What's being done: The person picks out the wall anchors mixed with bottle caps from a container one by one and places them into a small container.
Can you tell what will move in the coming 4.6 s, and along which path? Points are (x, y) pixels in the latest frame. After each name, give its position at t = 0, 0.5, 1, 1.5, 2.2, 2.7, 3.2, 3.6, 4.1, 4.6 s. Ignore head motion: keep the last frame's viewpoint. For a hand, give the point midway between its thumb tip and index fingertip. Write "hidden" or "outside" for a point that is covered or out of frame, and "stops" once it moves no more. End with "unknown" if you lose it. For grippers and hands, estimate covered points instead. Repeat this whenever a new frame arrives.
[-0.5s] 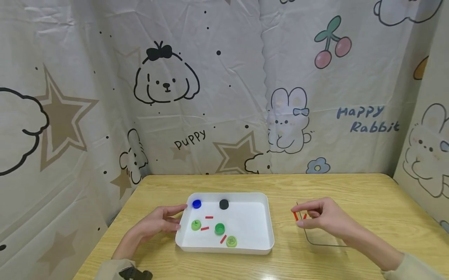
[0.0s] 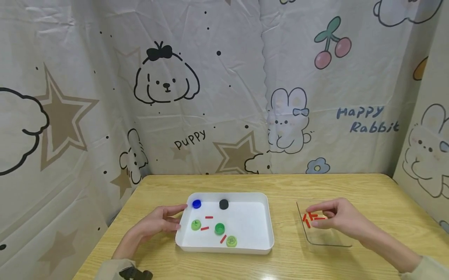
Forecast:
right hand: (306, 214) (311, 215) (311, 216) (310, 215) (300, 209) (262, 213) (239, 217) (230, 227) (225, 231) (223, 235)

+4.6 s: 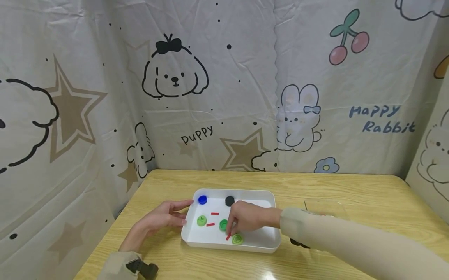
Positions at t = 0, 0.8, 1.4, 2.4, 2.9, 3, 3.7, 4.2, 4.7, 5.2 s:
red wall anchor: (229, 236) (242, 225) (241, 226) (242, 221) (242, 220) (242, 220) (242, 218) (239, 218) (241, 215) (249, 211)
right hand: (229, 232) (245, 220) (243, 223) (239, 220) (239, 219) (239, 219) (241, 217) (239, 217) (240, 215) (248, 211)

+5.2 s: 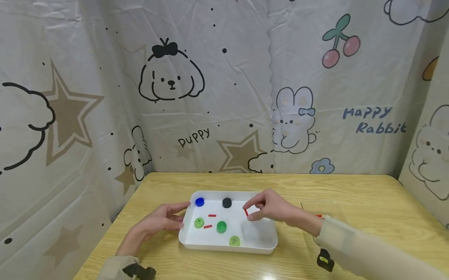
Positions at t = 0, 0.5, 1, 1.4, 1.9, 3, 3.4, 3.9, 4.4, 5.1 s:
red wall anchor: (246, 212) (255, 212) (266, 212) (277, 212) (296, 213) (328, 215) (330, 217) (331, 218) (329, 229) (329, 229)
right hand: (245, 212) (252, 211) (264, 211) (274, 211) (292, 211) (323, 213) (325, 215) (326, 216) (326, 216) (297, 208)

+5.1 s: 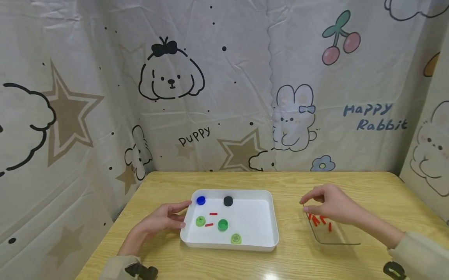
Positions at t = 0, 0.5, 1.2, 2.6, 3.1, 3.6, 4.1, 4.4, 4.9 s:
red wall anchor: (213, 214) (213, 214) (213, 214) (213, 214) (212, 214) (214, 215) (227, 214) stops
right hand: (298, 206) (270, 205) (243, 205) (216, 211) (216, 212) (217, 212) (230, 211) (232, 215) (227, 213)

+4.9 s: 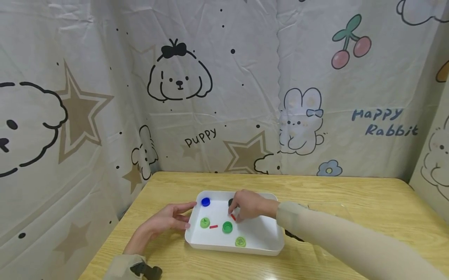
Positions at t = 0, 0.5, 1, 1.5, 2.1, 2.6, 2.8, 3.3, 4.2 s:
red wall anchor: (234, 218) (234, 217) (234, 218) (234, 218) (236, 216) (239, 211) (243, 210) (254, 208) (278, 209)
right hand: (232, 216) (233, 217) (231, 217) (231, 218) (233, 216) (238, 211) (241, 210) (252, 209) (275, 208)

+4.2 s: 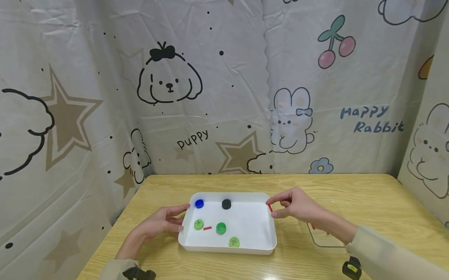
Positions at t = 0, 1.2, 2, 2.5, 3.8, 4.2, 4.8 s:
red wall anchor: (270, 208) (310, 211) (319, 218) (319, 219) hidden hidden hidden
right hand: (267, 207) (305, 210) (314, 217) (315, 219) (279, 210) (250, 215) (222, 216)

